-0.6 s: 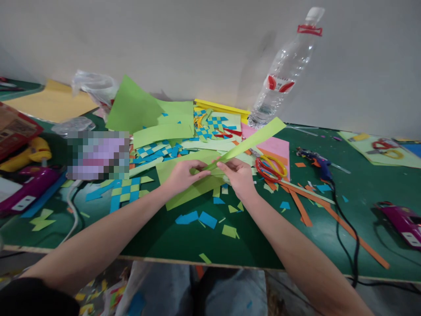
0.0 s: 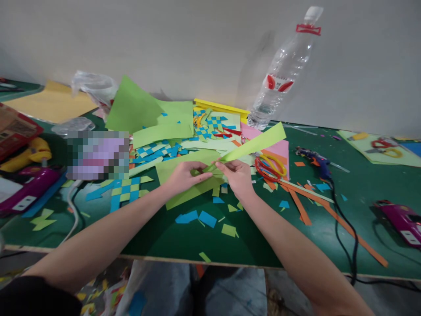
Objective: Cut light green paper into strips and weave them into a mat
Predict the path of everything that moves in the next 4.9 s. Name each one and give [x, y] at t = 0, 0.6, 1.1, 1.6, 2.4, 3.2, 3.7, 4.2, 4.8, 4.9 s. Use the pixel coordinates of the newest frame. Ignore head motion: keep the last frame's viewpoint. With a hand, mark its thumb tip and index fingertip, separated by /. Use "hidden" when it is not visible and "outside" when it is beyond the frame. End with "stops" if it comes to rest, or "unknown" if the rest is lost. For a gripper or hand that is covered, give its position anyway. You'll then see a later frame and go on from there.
left hand: [213, 174]/[210, 172] [211, 173]/[208, 177] [212, 176]/[209, 177] [215, 182]/[211, 164] [211, 174]/[206, 178] [213, 173]/[206, 179] [212, 174]/[205, 179] [213, 176]/[204, 179] [215, 175]/[207, 183] [214, 176]/[207, 183]
right hand: [216, 163]/[214, 163] [215, 165]/[212, 163] [217, 163]/[216, 163] [222, 159]/[222, 158] [210, 168]/[214, 169] [211, 169]/[213, 170] [211, 168]/[212, 170] [210, 169]/[211, 169] [216, 163]/[215, 164] [217, 161]/[218, 166]

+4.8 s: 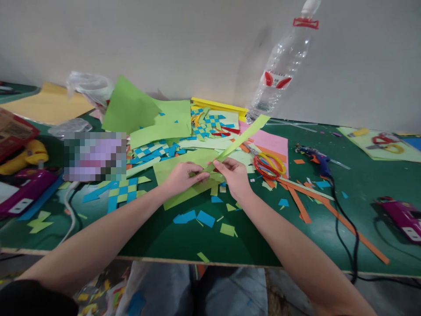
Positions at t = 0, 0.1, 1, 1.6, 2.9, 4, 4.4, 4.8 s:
light green paper strip: [236, 145] [235, 145] [231, 153] [232, 155] [226, 163] [221, 153] stops
left hand: [212, 174]/[205, 183] [212, 175]/[205, 183] [211, 183]/[205, 191] [212, 184]/[204, 191] [210, 188]/[200, 193] [213, 178]/[207, 183] [212, 181]/[206, 185] [212, 181]/[202, 185]
right hand: [213, 162]/[212, 163] [214, 160]/[215, 165] [221, 156]/[224, 161] [224, 154]/[227, 157] [229, 151]/[236, 161] [213, 163]/[211, 163] [214, 162]/[212, 166] [213, 162]/[214, 167]

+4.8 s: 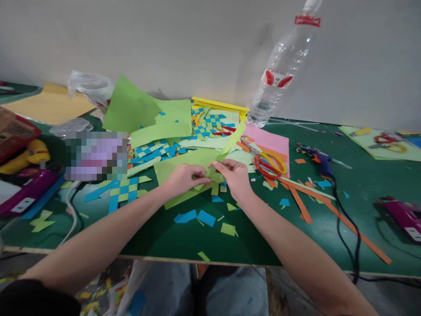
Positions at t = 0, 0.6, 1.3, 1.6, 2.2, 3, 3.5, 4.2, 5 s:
light green paper strip: [224, 153] [223, 158] [225, 166] [224, 165] [223, 164] [222, 171] [220, 174] [217, 185] [220, 179]
left hand: [213, 181]/[203, 184] [212, 184]/[201, 188] [212, 192]/[203, 194] [212, 190]/[201, 192] [210, 183]/[197, 187] [210, 190]/[202, 199] [211, 194]/[212, 196] [212, 211]/[227, 188] [212, 199]/[211, 205]
right hand: [213, 161]/[214, 167] [221, 156]/[223, 159] [236, 147]/[235, 150] [240, 145]/[239, 148] [243, 145]/[243, 145] [244, 144]/[245, 146] [242, 145]/[243, 146] [232, 149]/[231, 151] [238, 145]/[237, 148]

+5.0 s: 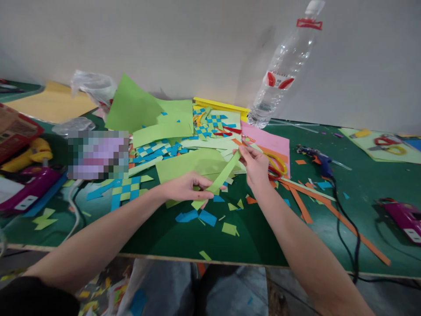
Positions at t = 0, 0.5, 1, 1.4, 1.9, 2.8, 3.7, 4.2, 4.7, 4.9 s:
light green paper strip: [221, 179] [226, 172] [223, 148] [198, 148] [178, 152] [194, 144] [202, 144] stops
red and yellow scissors: [270, 162] [270, 162] [270, 162] [270, 162] [270, 162] [270, 162] [264, 162] [265, 160] [263, 153] [265, 150]
left hand: [214, 199]/[213, 204] [217, 193]/[207, 201] [197, 153]/[194, 160] [167, 134]/[165, 145] [205, 161]/[201, 168] [163, 136]/[158, 143] [204, 169]/[206, 163] [199, 166]/[201, 165] [198, 163]/[203, 159] [203, 170]/[208, 165]
right hand: [240, 146]/[238, 148] [252, 142]/[251, 145] [260, 140]/[258, 142] [230, 153]/[231, 154] [215, 164]/[218, 166] [226, 156]/[225, 160] [262, 149]/[263, 151] [261, 166]/[267, 167] [261, 158]/[269, 149] [265, 156]/[274, 146]

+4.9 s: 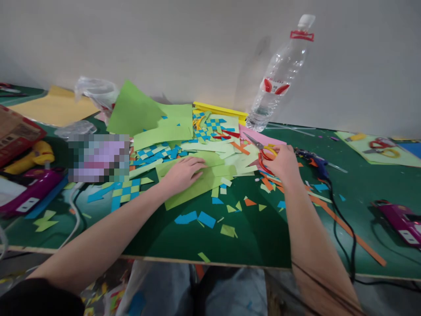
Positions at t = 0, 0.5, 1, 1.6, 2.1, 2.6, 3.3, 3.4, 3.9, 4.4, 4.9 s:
red and yellow scissors: [262, 153] [250, 156] [240, 168] [239, 168] [239, 169] [238, 170] [236, 172] [237, 171] [246, 169] [238, 170] [234, 169]
left hand: [202, 172]/[207, 167] [201, 169]/[196, 164] [203, 172]/[212, 168] stops
right hand: [263, 158]/[272, 149] [249, 166]/[252, 149] [247, 175]/[241, 162] [246, 174]/[238, 162] [247, 175]/[240, 164] [245, 175]/[239, 165] [245, 176]/[237, 166] [247, 176]/[239, 165] [251, 177]/[246, 163] [245, 176]/[239, 163] [239, 175]/[233, 164]

